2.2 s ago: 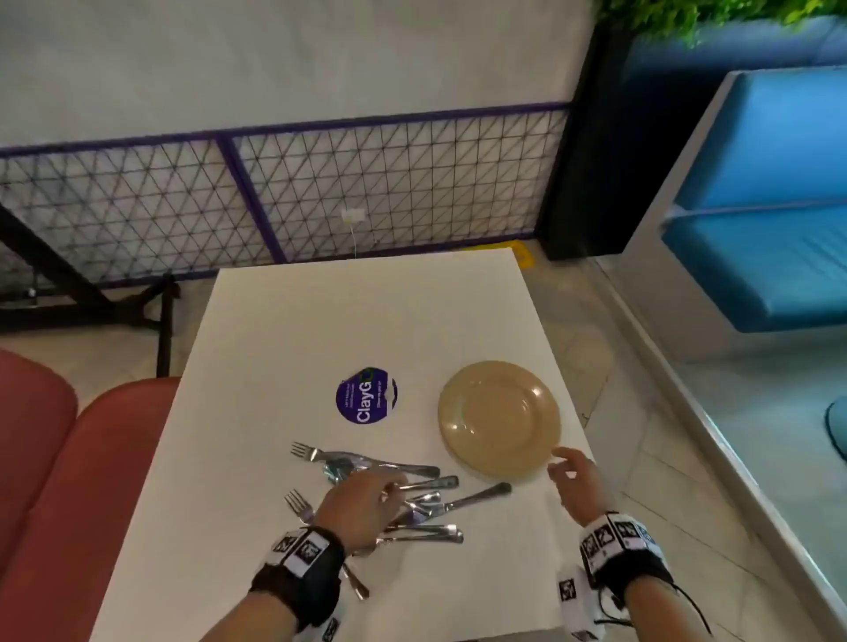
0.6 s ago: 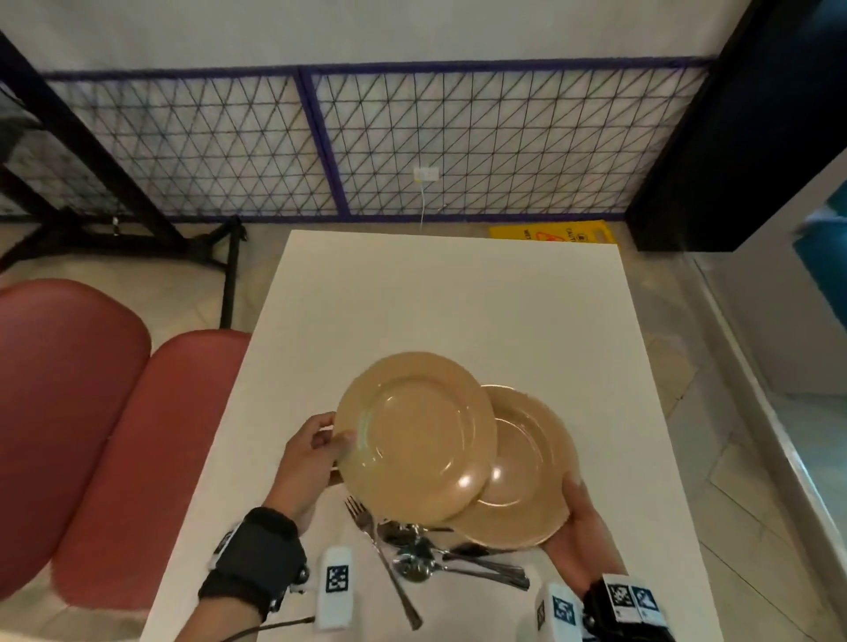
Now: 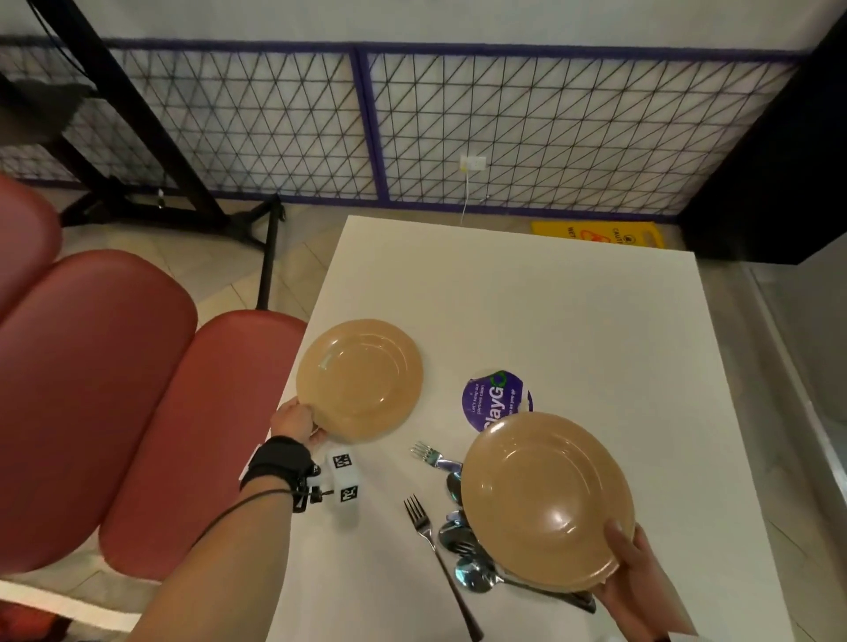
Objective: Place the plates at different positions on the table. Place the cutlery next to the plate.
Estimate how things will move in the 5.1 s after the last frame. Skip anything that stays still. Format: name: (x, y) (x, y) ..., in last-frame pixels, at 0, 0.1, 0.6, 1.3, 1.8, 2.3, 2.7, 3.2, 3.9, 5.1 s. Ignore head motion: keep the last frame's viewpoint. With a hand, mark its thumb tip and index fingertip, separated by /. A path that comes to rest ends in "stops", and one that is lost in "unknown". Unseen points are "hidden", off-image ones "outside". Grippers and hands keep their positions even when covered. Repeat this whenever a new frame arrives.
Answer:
tan plate: (548, 499) (543, 499) (525, 473) (522, 291) (515, 274) stops
tan plate: hidden hidden (531, 490) (632, 457) (662, 444) (673, 433) stops
table knife: (503, 490) (503, 490) (503, 490) (503, 490) (503, 490) (503, 490) (503, 490) (503, 490) (509, 484) (349, 518)
left hand: (312, 420)/(314, 396) (311, 416)/(312, 393) (443, 461)/(445, 449) (483, 308)/(487, 298) (485, 302)/(487, 298) (488, 402)/(492, 401) (452, 555)/(464, 550) (436, 562)/(444, 561) (377, 551)/(386, 550) (339, 557)/(355, 555)
right hand: (606, 524)/(599, 503) (600, 524)/(595, 501) (589, 500)/(586, 479) (697, 479)/(685, 463) (718, 492)/(711, 465) (723, 487)/(725, 464) (726, 523)/(734, 513) (548, 516)/(538, 499) (548, 507)/(538, 493) (505, 521)/(503, 501)

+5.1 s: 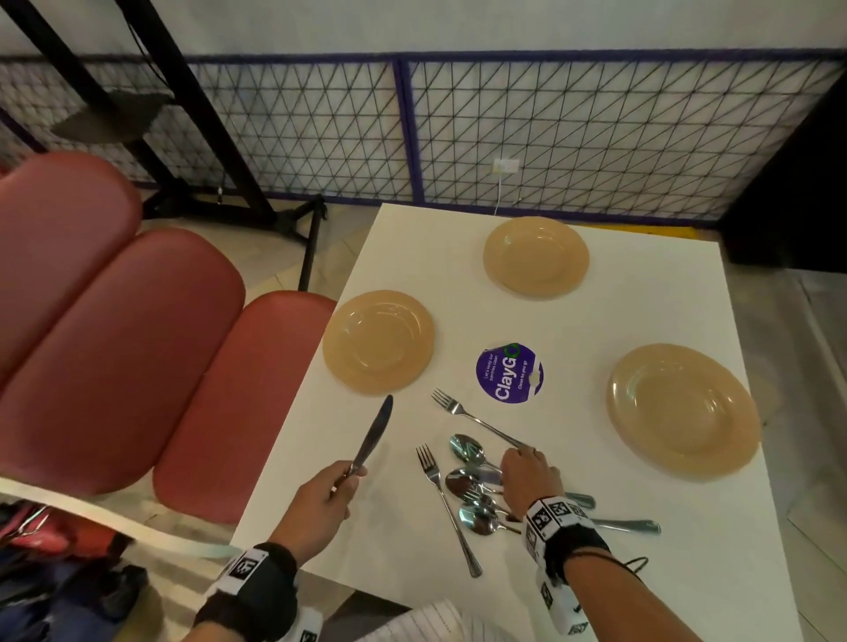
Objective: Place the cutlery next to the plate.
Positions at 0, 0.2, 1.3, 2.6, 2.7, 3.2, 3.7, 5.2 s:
metal fork: (449, 508) (449, 508) (449, 508) (449, 508) (449, 508) (449, 508) (449, 508) (425, 467)
table knife: (364, 447) (361, 437) (337, 409) (334, 432) (340, 435) stops
metal spoon: (492, 466) (492, 452) (353, 423) (356, 407) stops
left hand: (353, 476)/(367, 476) (353, 463)/(354, 472) (321, 428)/(319, 427) (328, 435)/(347, 427) (331, 443)/(353, 427) (316, 450)/(356, 428) (316, 454)/(352, 432) (334, 437)/(351, 412)
right hand: (507, 473)/(507, 456) (503, 460)/(501, 458) (390, 434)/(386, 437) (417, 422)/(420, 416) (432, 436)/(433, 433) (450, 492)/(449, 485) (414, 455)/(425, 432) (421, 429)/(418, 423)

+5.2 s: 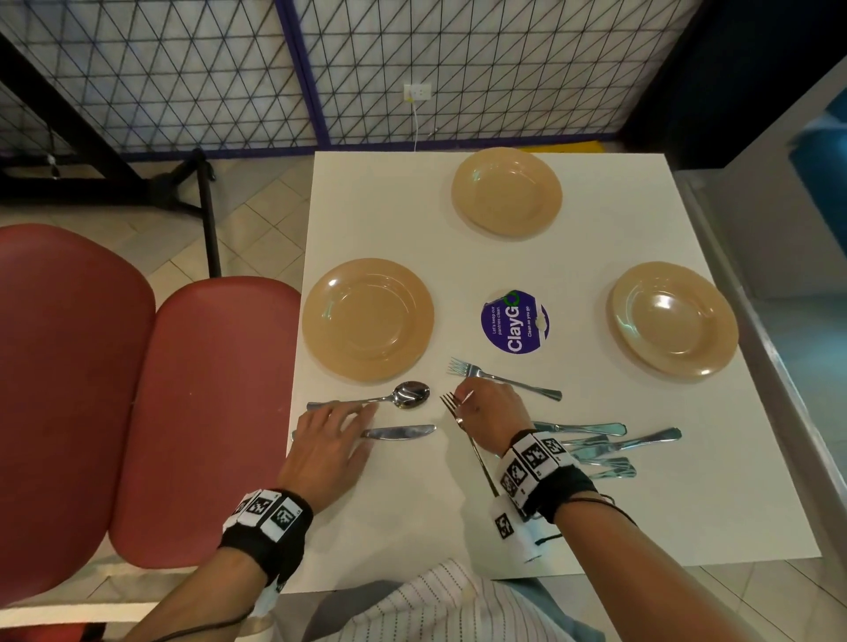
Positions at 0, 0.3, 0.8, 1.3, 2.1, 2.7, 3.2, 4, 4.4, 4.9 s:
metal fork: (471, 442) (448, 379) (379, 242) (369, 246) (359, 250) stops
table knife: (566, 428) (566, 428) (566, 428) (566, 428) (566, 428) (566, 428) (552, 429) (580, 359) (589, 336) (586, 333)
metal spoon: (551, 441) (551, 441) (551, 441) (551, 441) (551, 441) (551, 441) (557, 444) (466, 190) (451, 175) (455, 176)
left hand: (368, 442)/(374, 409) (446, 413)/(450, 398) (370, 258)/(378, 248) unknown
right hand: (463, 407)/(455, 401) (466, 354)/(474, 348) (531, 371)/(530, 367) unknown

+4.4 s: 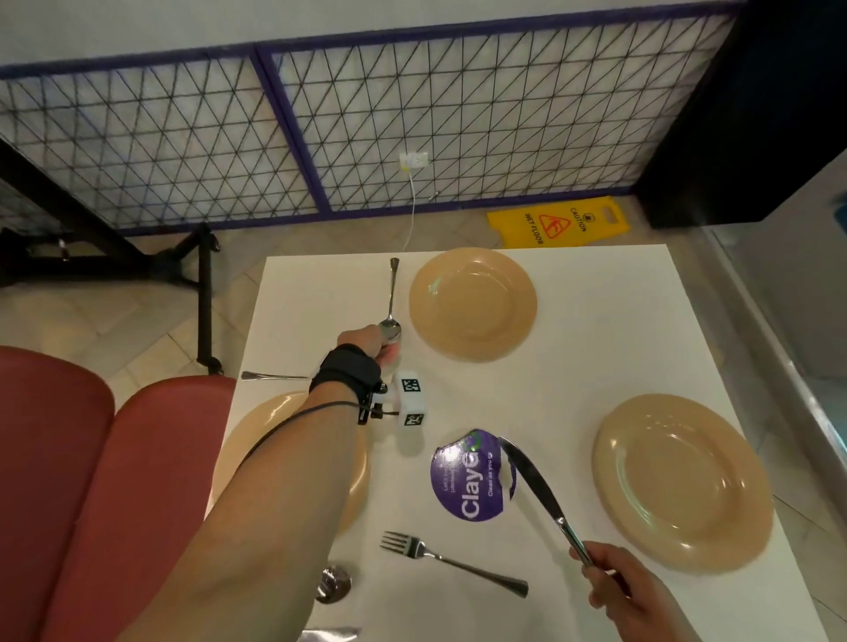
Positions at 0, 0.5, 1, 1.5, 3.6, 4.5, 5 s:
metal fork: (454, 563) (454, 563) (454, 563) (454, 563) (454, 563) (552, 554) hidden
table knife: (559, 516) (560, 500) (535, 485) (445, 494) (367, 302) stops
left hand: (393, 337)/(389, 335) (402, 334)/(399, 333) (481, 409)/(487, 389) (470, 523)/(487, 515) unknown
right hand: (589, 577)/(570, 558) (590, 560)/(573, 542) (575, 537)/(555, 528) (527, 552)/(516, 535) unknown

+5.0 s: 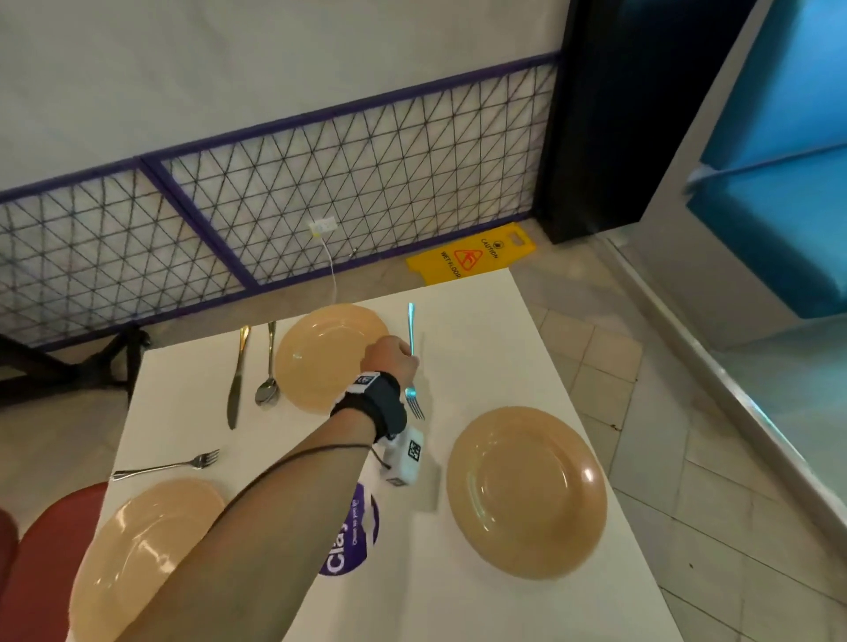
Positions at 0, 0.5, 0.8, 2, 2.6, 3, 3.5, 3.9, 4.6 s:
metal fork: hidden hidden hidden outside outside outside outside outside (456, 433)
metal spoon: hidden hidden hidden outside outside outside outside outside (543, 470)

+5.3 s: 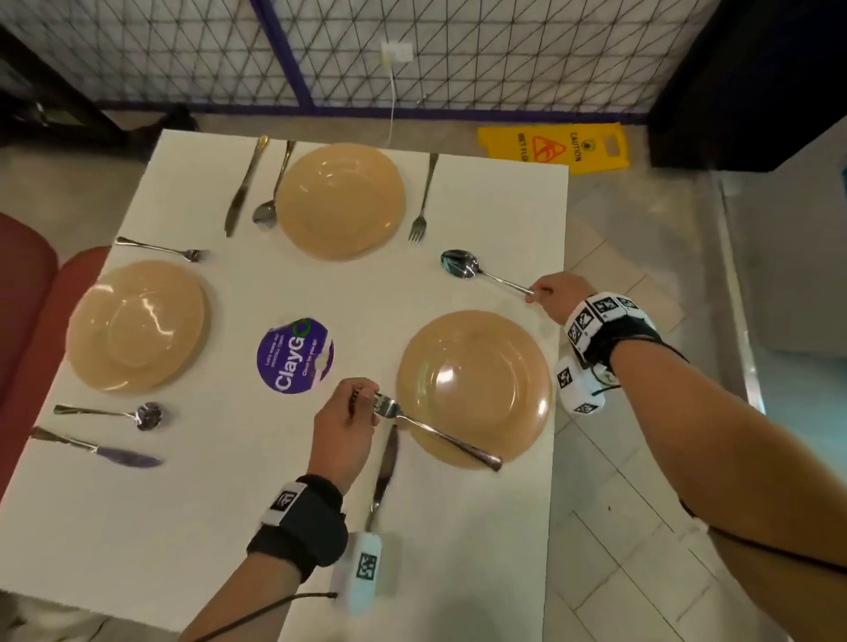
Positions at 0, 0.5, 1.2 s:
metal fork: (433, 430) (462, 493) (466, 498)
metal spoon: (492, 277) (492, 283) (478, 287)
left hand: (365, 393)/(378, 394) (398, 474)/(410, 470) (404, 474)/(411, 467)

